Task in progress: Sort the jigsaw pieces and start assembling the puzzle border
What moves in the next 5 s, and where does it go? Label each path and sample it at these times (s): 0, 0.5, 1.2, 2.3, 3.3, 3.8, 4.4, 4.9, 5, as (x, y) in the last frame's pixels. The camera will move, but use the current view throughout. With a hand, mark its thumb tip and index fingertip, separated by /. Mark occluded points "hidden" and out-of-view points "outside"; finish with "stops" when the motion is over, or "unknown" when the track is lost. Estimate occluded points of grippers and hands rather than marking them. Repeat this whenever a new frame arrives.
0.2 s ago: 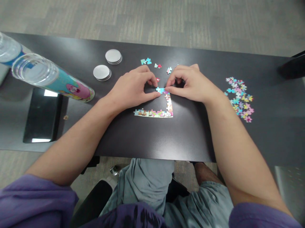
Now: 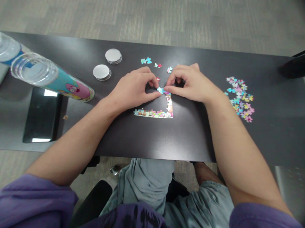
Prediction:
turquoise jigsaw edge piece: (161, 91) (160, 91) (147, 90) (146, 89) (146, 89) (146, 90) (149, 90) (153, 96) (153, 96)
turquoise jigsaw edge piece: (133, 79) (133, 79) (133, 79) (149, 80) (157, 90) (154, 90) stops
left hand: (159, 95)/(155, 91) (159, 95)/(157, 90) (147, 86)/(143, 86) (150, 84)/(149, 80) (153, 91)/(155, 87) (147, 88)/(148, 85) (150, 93)/(147, 89) (150, 88)/(150, 87) (151, 88)/(152, 86)
right hand: (164, 89)/(168, 89) (158, 91)/(166, 90) (158, 91)/(169, 91) (157, 90)/(169, 91) (163, 89)/(169, 89) (164, 90)/(169, 90) (161, 89)/(167, 91) (158, 89)/(165, 90) (158, 89)/(165, 90)

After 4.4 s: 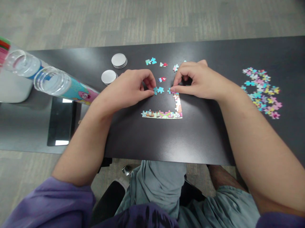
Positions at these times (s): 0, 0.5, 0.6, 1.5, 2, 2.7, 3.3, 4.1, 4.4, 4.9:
turquoise jigsaw edge piece: (156, 91) (160, 96) (160, 96) (153, 92) (153, 93) (153, 92) (153, 93) (165, 89) (167, 91) (167, 94)
left hand: (156, 94)/(153, 90) (156, 89)/(156, 87) (157, 89)/(158, 86) (152, 96)/(151, 92) (151, 98)/(151, 92) (153, 97)/(149, 91) (154, 97)/(150, 92) (167, 91)/(165, 86) (166, 92)/(168, 88) (162, 100)/(162, 89)
right hand: (168, 89)/(174, 91) (165, 89)/(172, 90) (165, 89)/(172, 89) (164, 89)/(159, 92) (161, 93)/(157, 91) (164, 91)/(158, 92) (160, 89)/(155, 92) (166, 77)/(167, 83) (166, 85)/(167, 87) (165, 89)/(165, 89)

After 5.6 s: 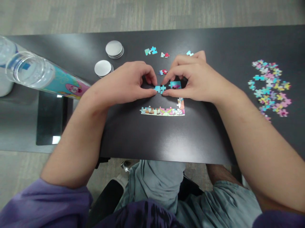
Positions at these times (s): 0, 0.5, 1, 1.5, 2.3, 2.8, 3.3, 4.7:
turquoise jigsaw edge piece: (163, 89) (162, 89) (162, 89) (163, 89) (161, 88) (159, 88) (158, 86) (159, 88)
turquoise jigsaw edge piece: (158, 89) (158, 89) (158, 89) (158, 89) (143, 76) hidden hidden (154, 86)
left hand: (159, 94)/(154, 88) (157, 93)/(154, 88) (155, 93)/(154, 88) (157, 94)/(154, 89) (158, 82)/(153, 78) (153, 85)/(162, 82) (153, 78)/(151, 74) (153, 89)/(150, 86)
right hand: (160, 91)/(159, 90) (159, 91)/(161, 90) (160, 90)/(162, 88) (165, 90)/(163, 86) (171, 68)/(171, 71) (170, 70)/(173, 73) (163, 81)/(163, 81) (161, 84)/(159, 87)

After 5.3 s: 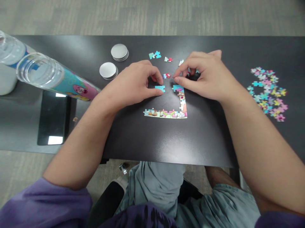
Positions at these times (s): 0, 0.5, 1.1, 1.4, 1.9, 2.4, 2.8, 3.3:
turquoise jigsaw edge piece: (163, 89) (169, 88) (172, 88) stops
turquoise jigsaw edge piece: (158, 88) (164, 87) (166, 88) (165, 89) (166, 86) (166, 88) stops
left hand: (161, 93)/(161, 86) (167, 93)/(167, 87) (172, 92)/(169, 88) (171, 94)/(171, 87) (175, 88)/(171, 88) (175, 86)/(171, 87) (164, 71)/(160, 72) (167, 86)/(157, 91)
right hand: (171, 80)/(173, 82) (173, 87)/(178, 90) (173, 86)/(176, 90) (173, 88)/(176, 89) (173, 89)/(177, 90) (173, 87)/(176, 90) (181, 72)/(184, 74) (176, 86)/(179, 84)

